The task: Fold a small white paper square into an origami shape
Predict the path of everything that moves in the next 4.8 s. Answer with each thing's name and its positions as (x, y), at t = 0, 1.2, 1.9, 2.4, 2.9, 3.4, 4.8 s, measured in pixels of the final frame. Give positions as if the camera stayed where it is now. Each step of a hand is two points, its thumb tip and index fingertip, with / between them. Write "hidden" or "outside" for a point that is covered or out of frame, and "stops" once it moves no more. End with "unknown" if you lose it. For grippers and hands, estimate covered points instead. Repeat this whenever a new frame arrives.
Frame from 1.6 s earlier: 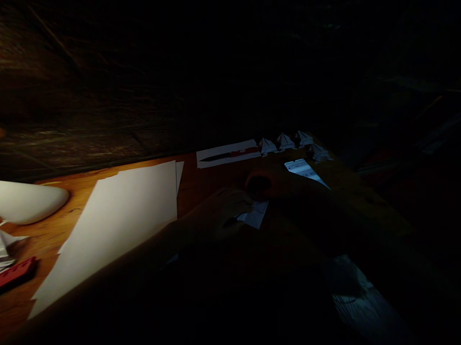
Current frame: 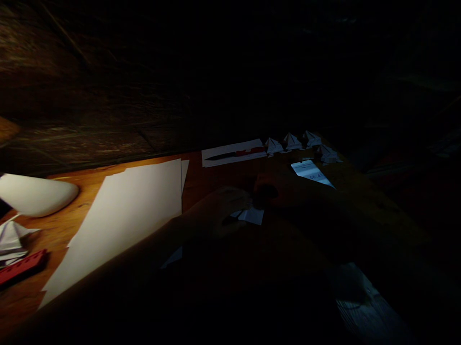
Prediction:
right hand: (262, 204)/(258, 199) (262, 205)/(256, 202) (263, 211)/(261, 206) stops

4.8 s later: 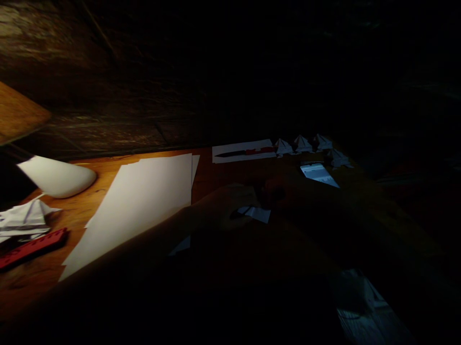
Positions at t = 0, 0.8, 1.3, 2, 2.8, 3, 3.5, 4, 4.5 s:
right hand: (269, 207)/(269, 207) (270, 205)/(269, 205) (272, 206)/(271, 207) (274, 206)/(272, 209) (287, 217)/(281, 197) (280, 206)/(270, 196) (275, 204)/(270, 206) (277, 211)/(274, 211) (282, 211)/(279, 212)

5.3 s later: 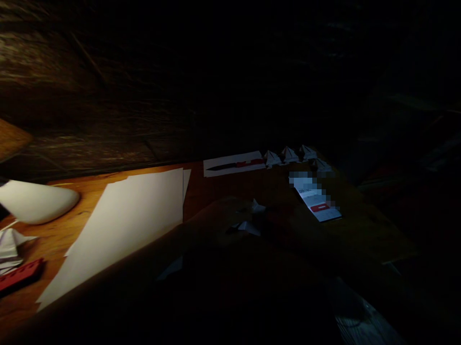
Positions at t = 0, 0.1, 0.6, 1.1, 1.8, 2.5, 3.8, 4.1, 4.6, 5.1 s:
left hand: (248, 233)/(255, 220) (248, 235)/(255, 222) (246, 237)/(255, 221) (246, 238)/(256, 219) (247, 239)/(259, 217) (245, 239)/(258, 220) (249, 243)/(260, 221) stops
right hand: (273, 226)/(268, 225) (272, 226)/(264, 223) (274, 226)/(261, 219) (275, 225)/(263, 222) (274, 226)/(263, 224) (280, 220)/(268, 215) (279, 227)/(274, 226) (277, 227)/(272, 225) (277, 226)/(265, 218) (277, 224)/(265, 217)

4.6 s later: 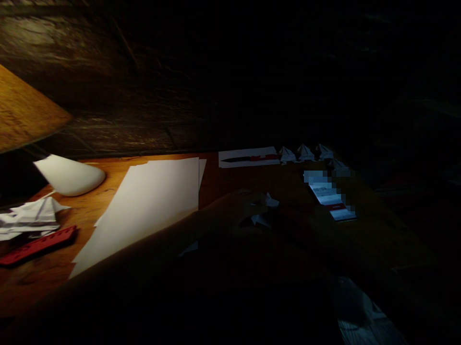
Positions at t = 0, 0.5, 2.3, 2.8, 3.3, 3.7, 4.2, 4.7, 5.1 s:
small white folded origami paper: (264, 212) (264, 212) (266, 213) (266, 212) (255, 205) (247, 200) (245, 199) (246, 200) (250, 195)
left hand: (260, 233)/(269, 213) (260, 233)/(268, 213) (259, 232)/(273, 212) (259, 233)/(274, 213) (257, 233)/(259, 211) (250, 219)/(259, 196) (248, 219)/(258, 198) (245, 215)/(257, 194) (243, 190)/(251, 187)

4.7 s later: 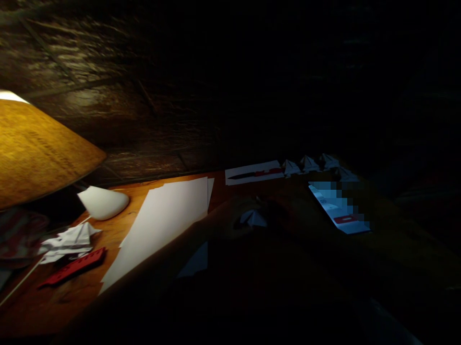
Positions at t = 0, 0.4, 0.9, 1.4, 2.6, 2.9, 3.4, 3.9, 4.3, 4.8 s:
small white folded origami paper: (254, 216) (256, 211) (261, 201) (260, 201) (259, 205) (262, 207) (263, 205) (261, 203) (257, 202) (254, 203)
left hand: (253, 231)/(264, 209) (249, 207)/(257, 203) (252, 201)/(251, 191) (255, 203)/(250, 194) (247, 207)/(256, 202) (253, 211)/(261, 205) (258, 208)/(253, 208) (257, 206)/(250, 203) (253, 206)/(248, 200) (243, 193)/(247, 196)
right hand: (278, 215)/(266, 203) (273, 219)/(263, 201) (270, 205)/(267, 206) (269, 203)/(266, 201) (272, 212)/(264, 199) (272, 213)/(264, 204) (269, 204)/(270, 207) (268, 206)/(270, 203) (274, 200)/(270, 199) (268, 214)/(261, 206)

